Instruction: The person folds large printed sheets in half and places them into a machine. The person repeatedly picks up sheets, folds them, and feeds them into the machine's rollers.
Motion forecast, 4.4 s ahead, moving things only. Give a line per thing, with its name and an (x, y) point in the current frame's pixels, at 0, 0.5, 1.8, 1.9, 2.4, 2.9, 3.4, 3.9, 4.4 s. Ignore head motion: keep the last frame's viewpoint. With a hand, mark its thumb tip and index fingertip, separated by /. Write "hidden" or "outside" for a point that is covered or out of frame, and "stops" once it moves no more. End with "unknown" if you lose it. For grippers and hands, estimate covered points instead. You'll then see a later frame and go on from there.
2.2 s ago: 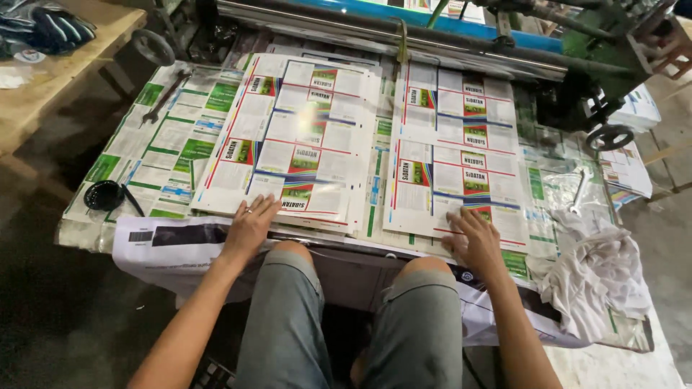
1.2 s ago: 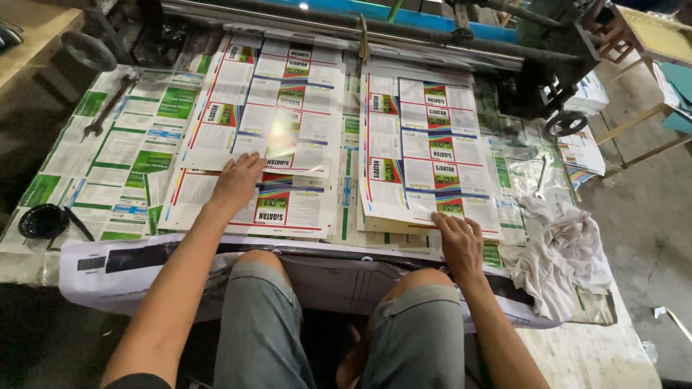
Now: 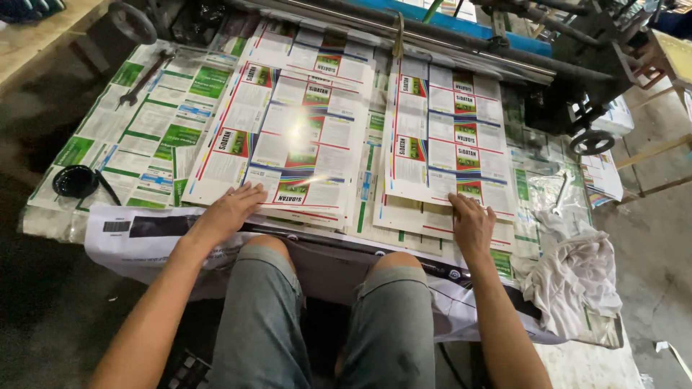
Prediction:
large printed sheet: (450, 135) (449, 119) (456, 78) (456, 78) hidden hidden hidden hidden hidden
large printed sheet: (283, 136) (287, 118) (309, 100) (308, 95) (311, 80) (307, 46) (307, 46) (307, 46) hidden
large printed sheet: (427, 219) (427, 219) (452, 153) (452, 148) (448, 132) (445, 139) (441, 133) (446, 117) (446, 102)
large printed sheet: hidden hidden (297, 162) (297, 162) (297, 162) (297, 162) (265, 133) (292, 98) (288, 111)
left hand: (257, 212)/(264, 195) (256, 201)/(257, 198) (274, 163)/(286, 155) (274, 158)/(287, 151) (284, 142)/(297, 134) (288, 223)/(288, 184) (270, 208)/(268, 203) (272, 194)/(274, 184) (271, 199)/(282, 183)
right hand: (456, 210)/(450, 196) (457, 192)/(451, 177) (443, 228)/(453, 230) (445, 228)/(451, 227) (453, 216)/(452, 211) (452, 224)/(441, 209) (440, 210)/(436, 196) (445, 185)/(440, 167) (430, 239)/(433, 207)

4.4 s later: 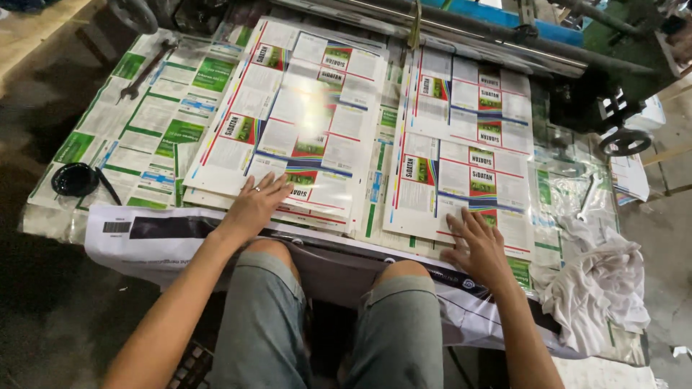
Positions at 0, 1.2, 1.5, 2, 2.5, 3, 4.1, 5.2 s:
large printed sheet: (294, 117) (310, 72) (306, 51) (306, 51) hidden hidden hidden hidden
large printed sheet: (460, 192) (463, 135) (458, 143) (453, 136) (439, 147) (455, 117) hidden hidden
large printed sheet: hidden (273, 164) (273, 164) (265, 139) (267, 148) (268, 134) (306, 83) (315, 43)
large printed sheet: hidden (414, 214) (414, 214) (414, 214) (414, 214) (414, 214) (414, 214) (463, 158)
large printed sheet: hidden hidden hidden hidden hidden hidden (278, 181) (282, 138)
left hand: (278, 201)/(290, 184) (310, 155)/(314, 132) (303, 213)/(295, 174) (290, 228)/(296, 187) (307, 190)/(304, 190) (306, 192)/(304, 188) (308, 148)/(316, 141) (293, 226)/(298, 196)
right hand: (446, 249)/(450, 214) (488, 207)/(490, 194) (455, 231)/(451, 214) (459, 211)/(453, 201) (481, 197)/(473, 186) (435, 227)/(444, 211) (446, 240)/(438, 221) (461, 246)/(453, 226)

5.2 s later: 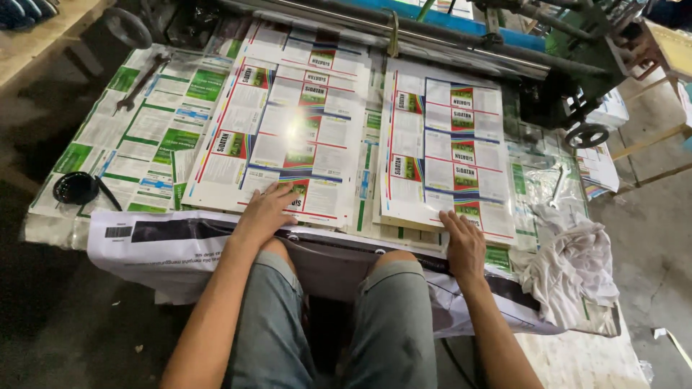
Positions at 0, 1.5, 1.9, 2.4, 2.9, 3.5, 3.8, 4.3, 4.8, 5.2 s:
large printed sheet: (448, 146) (445, 85) (445, 85) hidden hidden hidden hidden hidden hidden hidden
large printed sheet: (281, 138) (295, 119) (296, 102) (302, 86) (316, 50) (316, 50) hidden hidden hidden hidden
large printed sheet: hidden (442, 179) (442, 155) (437, 132) (440, 137) (441, 135) (439, 121) (438, 104) (443, 67) (443, 67)
large printed sheet: hidden hidden (280, 183) (280, 183) (280, 183) (284, 123) (289, 116) (294, 109) (290, 109) (304, 99)
left hand: (293, 222)/(297, 194) (293, 194)/(301, 184) (297, 172)/(305, 163) (305, 149)/(313, 136) (298, 222)/(301, 173) (292, 205)/(293, 200) (291, 199)/(287, 198) (296, 196)/(294, 189) (288, 197)/(288, 195) (298, 179)/(296, 175)
right hand: (452, 231)/(443, 213) (437, 233)/(433, 208) (448, 223)/(448, 221) (452, 211)/(454, 211) (446, 221)/(444, 217) (448, 225)/(439, 211) (445, 204)/(438, 190) (446, 185)/(439, 169) (425, 209)/(432, 187) (430, 229)/(433, 209)

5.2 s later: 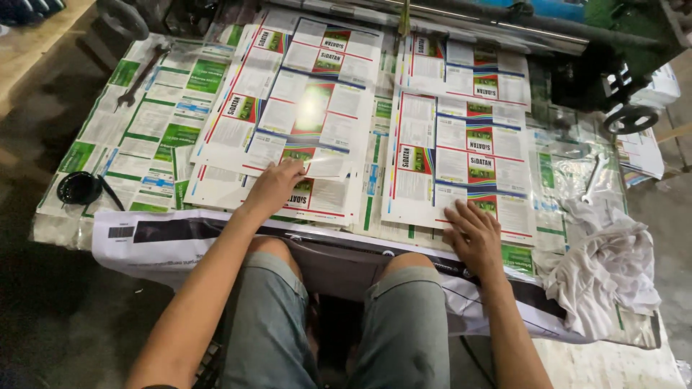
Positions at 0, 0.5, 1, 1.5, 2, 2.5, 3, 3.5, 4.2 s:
large printed sheet: (294, 97) (291, 77) (274, 48) (274, 48) (274, 48) hidden hidden hidden hidden
large printed sheet: (460, 162) (453, 135) (449, 125) (443, 138) (467, 138) (463, 126) (458, 120) (455, 102) (468, 77)
large printed sheet: (281, 197) (281, 197) (281, 197) (281, 197) (281, 197) (274, 125) (277, 114) (271, 113) (293, 106)
left hand: (302, 177)/(300, 173) (310, 148)/(307, 145) (319, 153)/(317, 133) (307, 224)/(300, 186) (300, 219)/(301, 187) (298, 217)/(303, 190) (297, 197)/(298, 198) (298, 203)/(302, 188) (302, 190)/(313, 176)
right hand: (446, 230)/(449, 209) (456, 227)/(453, 220) (461, 222)/(456, 211) (454, 219)/(457, 218) (472, 205)/(474, 193) (457, 201)/(451, 191) (447, 207)/(442, 185) (451, 179)/(444, 159) (443, 231)/(451, 208)

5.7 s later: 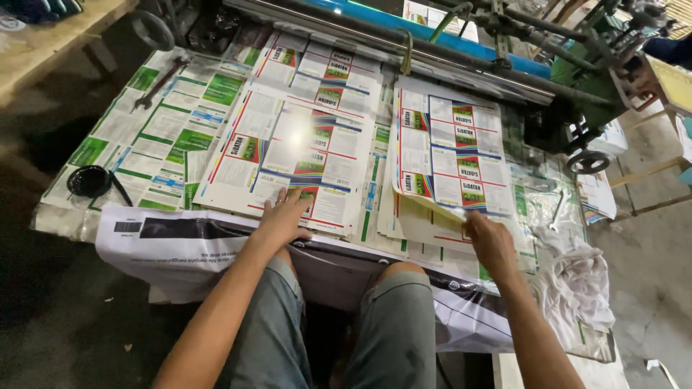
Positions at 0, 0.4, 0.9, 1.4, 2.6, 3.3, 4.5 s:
large printed sheet: (452, 151) (459, 164) (461, 148) (451, 133) (458, 92) hidden hidden
large printed sheet: (290, 160) (295, 143) (301, 130) (296, 128) (309, 112) (314, 84) hidden
large printed sheet: hidden hidden hidden (431, 216) (431, 216) (447, 153) (453, 150)
large printed sheet: hidden hidden hidden hidden (304, 169) (304, 169) (301, 133)
left hand: (307, 239)/(310, 197) (307, 219)/(308, 209) (307, 212)/(305, 209) (309, 210)/(309, 204) (315, 173)/(322, 166) (327, 178)/(329, 150) (301, 205)/(301, 207)
right hand: (463, 233)/(460, 224) (453, 247)/(448, 236) (452, 216)/(451, 212) (450, 197)/(445, 184) (445, 239)/(446, 225) (456, 236)/(452, 231) (451, 215)/(448, 210)

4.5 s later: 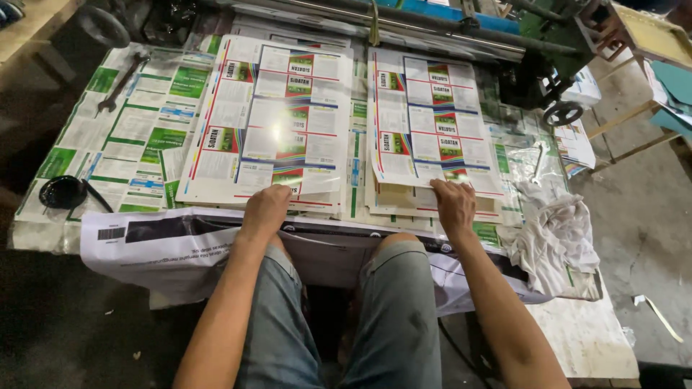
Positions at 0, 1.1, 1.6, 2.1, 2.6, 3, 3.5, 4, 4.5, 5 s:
large printed sheet: (430, 121) (443, 77) (443, 77) hidden hidden hidden hidden hidden hidden hidden
large printed sheet: (272, 117) (310, 112) (286, 101) (287, 84) (277, 54) (277, 54) hidden hidden hidden hidden
large printed sheet: hidden (444, 155) (444, 155) (444, 155) (420, 125) (426, 140) (443, 140) (440, 113) (427, 83) (427, 83)
large printed sheet: hidden hidden (265, 185) (265, 185) (265, 185) (265, 185) (277, 126) (274, 126) (270, 122) (274, 96)
large printed sheet: hidden hidden hidden hidden hidden hidden hidden (432, 189) (432, 189) (417, 143)
left hand: (286, 195)/(286, 196) (290, 181)/(301, 159) (290, 175)/(298, 161) (297, 148)/(306, 133) (305, 210)/(301, 175) (299, 208)/(298, 181) (290, 202)/(296, 195) (288, 191)/(295, 172) (290, 200)/(302, 179) (296, 166)/(306, 150)
right hand: (436, 187)/(433, 182) (391, 205)/(406, 176) (413, 209)/(423, 184) (409, 214)/(417, 193) (432, 202)/(431, 197) (434, 204)/(426, 197) (429, 201)/(421, 185) (424, 173)/(418, 155) (416, 224)/(416, 195) (428, 211)/(429, 209)

